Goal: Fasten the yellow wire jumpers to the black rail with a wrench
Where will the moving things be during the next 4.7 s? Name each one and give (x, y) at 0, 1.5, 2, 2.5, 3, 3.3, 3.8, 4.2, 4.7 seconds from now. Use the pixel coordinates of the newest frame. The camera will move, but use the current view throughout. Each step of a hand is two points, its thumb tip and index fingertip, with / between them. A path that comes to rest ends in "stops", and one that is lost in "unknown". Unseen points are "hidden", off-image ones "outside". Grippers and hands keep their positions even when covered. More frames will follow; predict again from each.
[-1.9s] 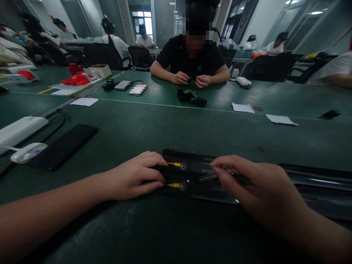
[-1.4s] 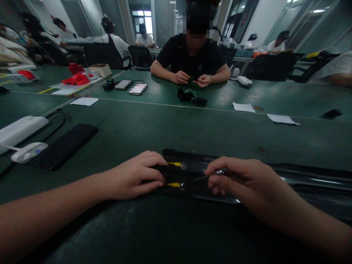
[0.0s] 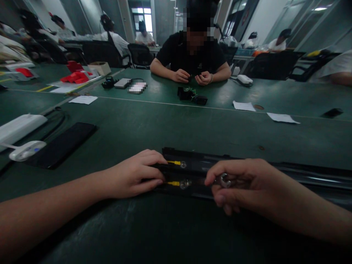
silver metal wrench: (219, 180) (217, 177) (210, 192) (221, 188) (214, 171) (215, 177) (213, 180) (212, 184) (210, 188)
right hand: (209, 194)/(205, 191) (209, 183)/(208, 187) (211, 183)/(199, 187) (217, 198)/(210, 198) (206, 175)/(202, 182) (201, 182)/(203, 191) (202, 186)/(196, 190) (196, 191)/(191, 192) (195, 193)/(189, 197)

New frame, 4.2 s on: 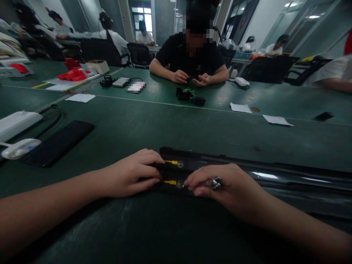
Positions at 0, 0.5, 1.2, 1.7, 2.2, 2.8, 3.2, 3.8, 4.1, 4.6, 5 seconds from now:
silver metal wrench: (208, 183) (205, 187) (191, 185) (194, 186) (197, 185) (201, 175) (201, 182) (199, 179) (199, 182) (200, 177) (201, 179)
right hand: (193, 190)/(188, 191) (191, 192)/(185, 196) (184, 189)/(181, 194) (186, 190)/(181, 194) (190, 187)/(177, 189) (189, 180)/(186, 186) (191, 184)/(180, 188) (191, 181)/(179, 187) (188, 184)/(181, 191) (188, 182)/(187, 188) (191, 183)/(180, 189)

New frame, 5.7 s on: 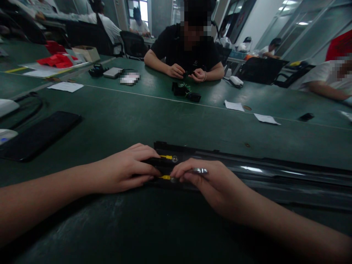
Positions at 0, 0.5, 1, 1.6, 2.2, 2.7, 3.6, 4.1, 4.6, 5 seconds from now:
right hand: (187, 173)/(174, 179) (180, 179)/(182, 185) (183, 178)/(179, 184) (184, 176)/(177, 183) (187, 172)/(174, 180) (186, 172)/(175, 178) (186, 175)/(170, 180) (183, 174)/(183, 182) (184, 175)/(178, 182) (185, 174)/(173, 181)

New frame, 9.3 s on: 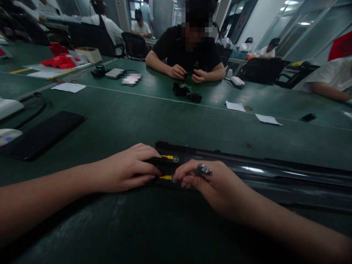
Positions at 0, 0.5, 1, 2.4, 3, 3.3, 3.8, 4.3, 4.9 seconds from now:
silver metal wrench: (197, 172) (198, 173) (197, 175) (198, 172) (197, 165) (197, 166) (195, 167) (194, 166) (192, 165)
right hand: (185, 177)/(177, 183) (186, 177)/(175, 181) (183, 178)/(177, 184) (185, 175)/(177, 181) (187, 170)/(180, 177) (187, 168)/(184, 177) (188, 168)/(184, 176) (189, 167)/(181, 172) (188, 167)/(181, 171)

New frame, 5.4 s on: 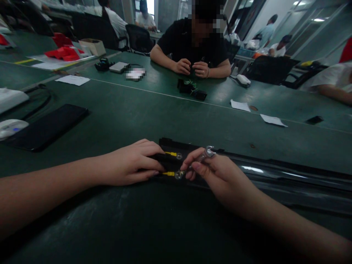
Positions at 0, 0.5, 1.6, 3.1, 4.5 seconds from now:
silver metal wrench: (197, 162) (196, 163) (196, 161) (191, 158) (196, 158)
left hand: (154, 173)/(162, 175) (155, 172)/(163, 175) (155, 170)/(163, 175) (152, 163)/(161, 172) (152, 164)/(160, 172)
right hand: (192, 163)/(184, 167) (193, 162)/(185, 168) (194, 162)/(184, 166) (186, 157)/(181, 162) (183, 158)/(185, 162)

